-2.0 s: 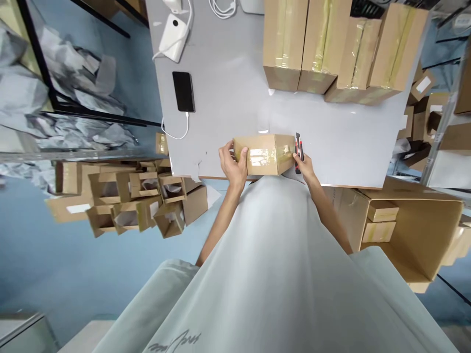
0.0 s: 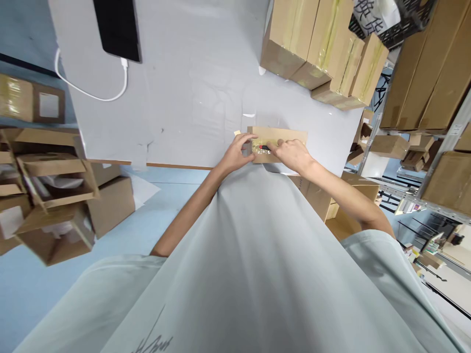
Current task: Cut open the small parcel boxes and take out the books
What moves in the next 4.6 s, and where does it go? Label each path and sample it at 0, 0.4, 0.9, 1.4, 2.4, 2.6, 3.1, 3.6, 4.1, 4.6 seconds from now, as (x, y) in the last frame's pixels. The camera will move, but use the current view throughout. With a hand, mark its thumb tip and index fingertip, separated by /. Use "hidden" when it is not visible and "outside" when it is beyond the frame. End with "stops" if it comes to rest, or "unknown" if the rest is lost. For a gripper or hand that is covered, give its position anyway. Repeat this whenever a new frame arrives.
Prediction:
red and black utility knife: (270, 148) (268, 146) (305, 147) (332, 150) (311, 157) (303, 157) (297, 158) (268, 160) (265, 159) (262, 170)
left hand: (255, 155)/(257, 137) (253, 155)/(256, 136) (253, 153)/(253, 136) (254, 152)/(252, 135) (258, 151)/(256, 129) (261, 149)/(262, 124) (255, 148)/(261, 123) (257, 135)/(262, 125) (259, 132)/(262, 128) (260, 133)/(264, 130)
right hand: (280, 149)/(272, 146) (272, 150)/(270, 146) (309, 149)/(305, 150) (328, 153)/(327, 154) (308, 159)/(308, 149) (301, 159)/(301, 148) (297, 161)/(298, 151) (266, 166)/(269, 151) (264, 164)/(268, 151) (262, 179)/(265, 168)

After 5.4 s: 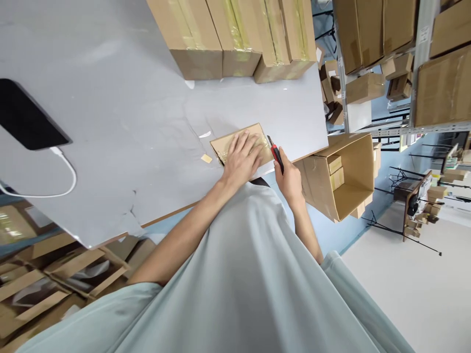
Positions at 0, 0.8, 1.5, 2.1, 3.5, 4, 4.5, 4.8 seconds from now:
small cardboard parcel box: (241, 149) (239, 147) (246, 153) (245, 151) (248, 154) (224, 162) stops
red and black utility knife: (276, 154) (269, 147) (277, 166) (276, 157) (283, 142) stops
left hand: (266, 157)/(269, 145) (262, 156)/(266, 145) (264, 154)/(268, 149) (263, 152)/(266, 147) (243, 151)/(239, 140) (191, 159)/(168, 157) unknown
right hand: (276, 162)/(277, 147) (275, 165)/(273, 144) (281, 181)/(281, 165) (276, 172)/(280, 153) (283, 148)/(282, 147) unknown

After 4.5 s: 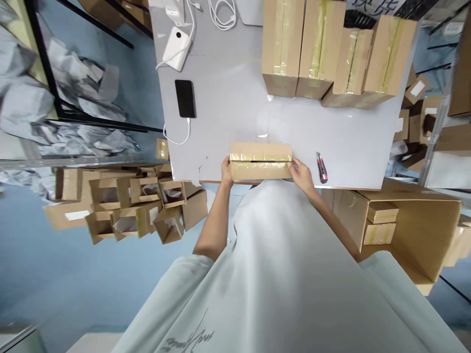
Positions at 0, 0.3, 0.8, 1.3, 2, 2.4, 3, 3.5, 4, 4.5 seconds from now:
black book with 365 on the cover: hidden hidden hidden hidden hidden hidden (278, 165) (278, 165) (258, 167) (245, 169)
white packing sheet: hidden hidden hidden (264, 161) (264, 161) (264, 161) (265, 157) (252, 165) (250, 163) (248, 159)
right hand: (287, 163)/(285, 160) (286, 166)/(288, 160) (277, 163)/(280, 147) (283, 132)/(290, 124) (273, 172)/(272, 172) (292, 176)/(293, 171) (290, 171)/(287, 168) (286, 171)/(279, 166) (279, 166)/(276, 164) (262, 166)/(261, 158)

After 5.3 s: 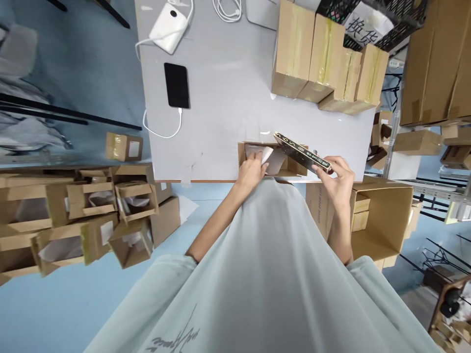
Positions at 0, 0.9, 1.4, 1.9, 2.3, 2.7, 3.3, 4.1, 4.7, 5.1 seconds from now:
small cardboard parcel box: (269, 160) (280, 158) stops
black book with 365 on the cover: (302, 154) (392, 133) (365, 136) (345, 148) (335, 149) (333, 137) (349, 143) (365, 143) (374, 140) (376, 152)
white packing sheet: (265, 158) (279, 154) stops
left hand: (265, 165)/(264, 155) (314, 146)/(312, 149) (289, 152)/(288, 146) (279, 150)/(282, 153) (283, 153)/(281, 155) (299, 161)/(287, 152) (267, 148)/(265, 149) (301, 155)/(293, 153) (313, 173)/(312, 161) (296, 157)/(287, 155)
right hand: (313, 164)/(313, 164) (326, 168)/(317, 160) (322, 157)/(324, 140) (317, 156)/(308, 151) (311, 156)/(306, 148) (282, 174)/(288, 151) (319, 162)/(315, 160) (319, 157)/(311, 153) (316, 152)/(306, 149) (323, 159)/(307, 156)

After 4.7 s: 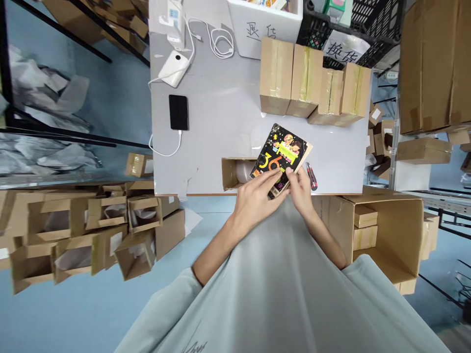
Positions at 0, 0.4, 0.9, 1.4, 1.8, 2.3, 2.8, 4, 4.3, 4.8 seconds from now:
black book with 365 on the cover: (280, 160) (275, 172) (268, 165) (278, 158) (282, 165) (276, 164) (278, 155) (277, 179) (274, 170) (281, 173)
left hand: (286, 188)/(285, 175) (263, 173)/(262, 171) (262, 174)/(256, 170) (277, 181)/(272, 172) (264, 170)/(257, 159) (268, 171)/(265, 172) (280, 179)/(278, 171) (260, 172)/(258, 175) (260, 174)/(255, 156) (258, 175)/(257, 168)
right hand: (285, 167)/(281, 163) (291, 173)/(283, 170) (288, 170)/(287, 161) (265, 178)/(269, 167) (296, 168)/(292, 169) (294, 164)/(293, 159) (267, 175)/(275, 159) (295, 181)/(290, 173) (300, 171)/(303, 152) (294, 177)/(291, 175)

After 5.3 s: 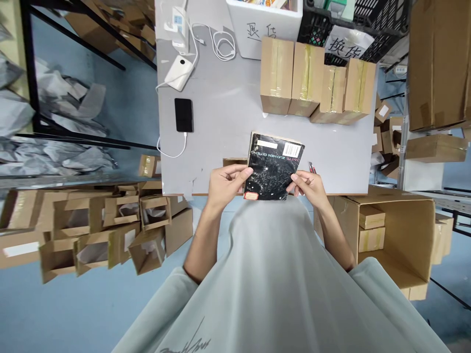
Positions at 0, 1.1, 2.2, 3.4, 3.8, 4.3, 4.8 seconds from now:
small cardboard parcel box: (247, 174) (247, 174) (247, 174) (188, 213) (39, 302) outside outside
black book with 365 on the cover: (273, 168) (275, 159) outside outside hidden hidden hidden
white packing sheet: (247, 170) (247, 170) (247, 170) (187, 210) (51, 295) outside outside
left hand: (253, 168)/(251, 171) (256, 166)/(260, 155) (215, 89)/(214, 91) (176, 228)/(181, 224) (74, 309)/(97, 292) outside/(17, 342) outside
right hand: (292, 173)/(291, 183) (296, 154)/(295, 139) (284, 97)/(283, 102) (237, 190)/(240, 184) (110, 246)/(134, 230) outside/(12, 273) outside

